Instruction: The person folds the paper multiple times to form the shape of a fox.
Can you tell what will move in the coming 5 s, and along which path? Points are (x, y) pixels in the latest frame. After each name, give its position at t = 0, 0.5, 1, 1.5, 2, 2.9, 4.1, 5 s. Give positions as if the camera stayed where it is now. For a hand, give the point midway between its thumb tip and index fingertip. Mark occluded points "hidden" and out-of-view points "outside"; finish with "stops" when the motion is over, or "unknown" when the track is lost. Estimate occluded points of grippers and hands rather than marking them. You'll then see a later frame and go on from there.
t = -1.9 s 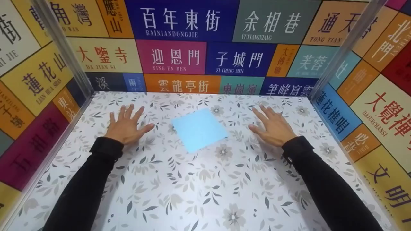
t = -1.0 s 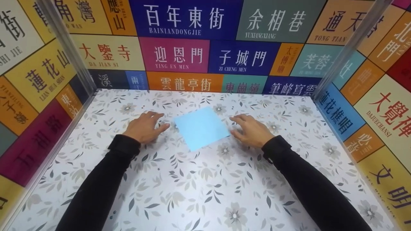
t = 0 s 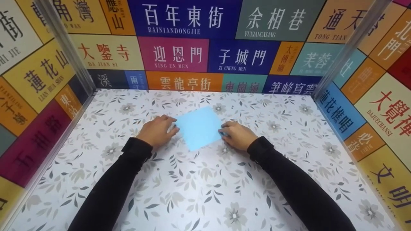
light blue square paper: (201, 128) (201, 129) (202, 131) (204, 133) (204, 137) (207, 145) (208, 153) (209, 157)
left hand: (182, 122) (184, 125) (186, 127) (188, 130) (189, 134) (191, 139) (192, 144) (194, 148)
right hand: (225, 131) (225, 133) (226, 136) (227, 139) (229, 145) (231, 156) (230, 168) (231, 175)

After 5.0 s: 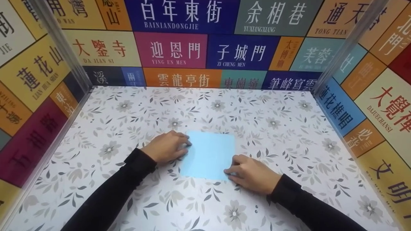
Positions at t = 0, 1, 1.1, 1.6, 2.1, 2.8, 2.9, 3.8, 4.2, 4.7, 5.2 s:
left hand: (193, 146) (197, 147) (197, 147) (197, 147) (196, 147) (197, 145) (197, 143) (197, 130) stops
right hand: (231, 172) (230, 177) (230, 176) (233, 156) (230, 158) (229, 162) stops

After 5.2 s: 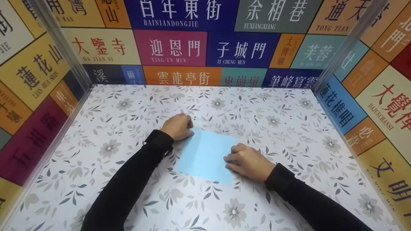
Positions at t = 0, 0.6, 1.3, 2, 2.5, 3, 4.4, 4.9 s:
light blue square paper: (209, 155) (209, 155) (209, 155) (209, 155) (209, 156) (211, 157) (222, 161) (225, 158)
left hand: (195, 127) (195, 127) (196, 124) (198, 126) (201, 130) (207, 133) (222, 157) (224, 163)

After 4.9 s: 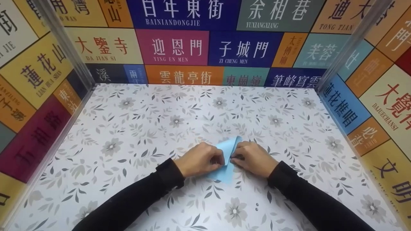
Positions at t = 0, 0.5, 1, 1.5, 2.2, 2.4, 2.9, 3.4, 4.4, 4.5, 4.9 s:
left hand: (226, 163) (229, 168) (230, 173) (230, 176) stops
right hand: (235, 157) (237, 159) (240, 161) (238, 163) (239, 163) (238, 163) (238, 163) (238, 162) (241, 158) (241, 155) (240, 149)

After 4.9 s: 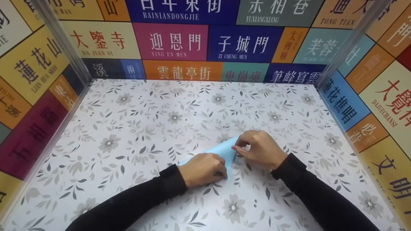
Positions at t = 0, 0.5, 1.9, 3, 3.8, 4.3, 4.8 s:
right hand: (239, 145) (227, 143) (221, 146) (224, 141) (232, 135) (237, 131) (238, 131)

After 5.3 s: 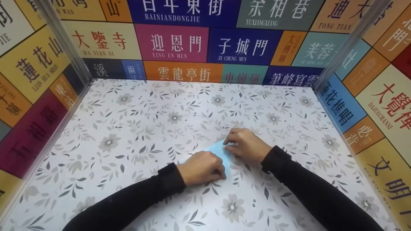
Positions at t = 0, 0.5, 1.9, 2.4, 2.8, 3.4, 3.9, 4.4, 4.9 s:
light blue square paper: (222, 155) (219, 154) (213, 160) stops
left hand: (227, 175) (227, 175) (220, 144) (220, 144) (218, 145) (215, 145) (211, 147) (217, 151) (212, 151)
right hand: (229, 143) (227, 153) (225, 158) stops

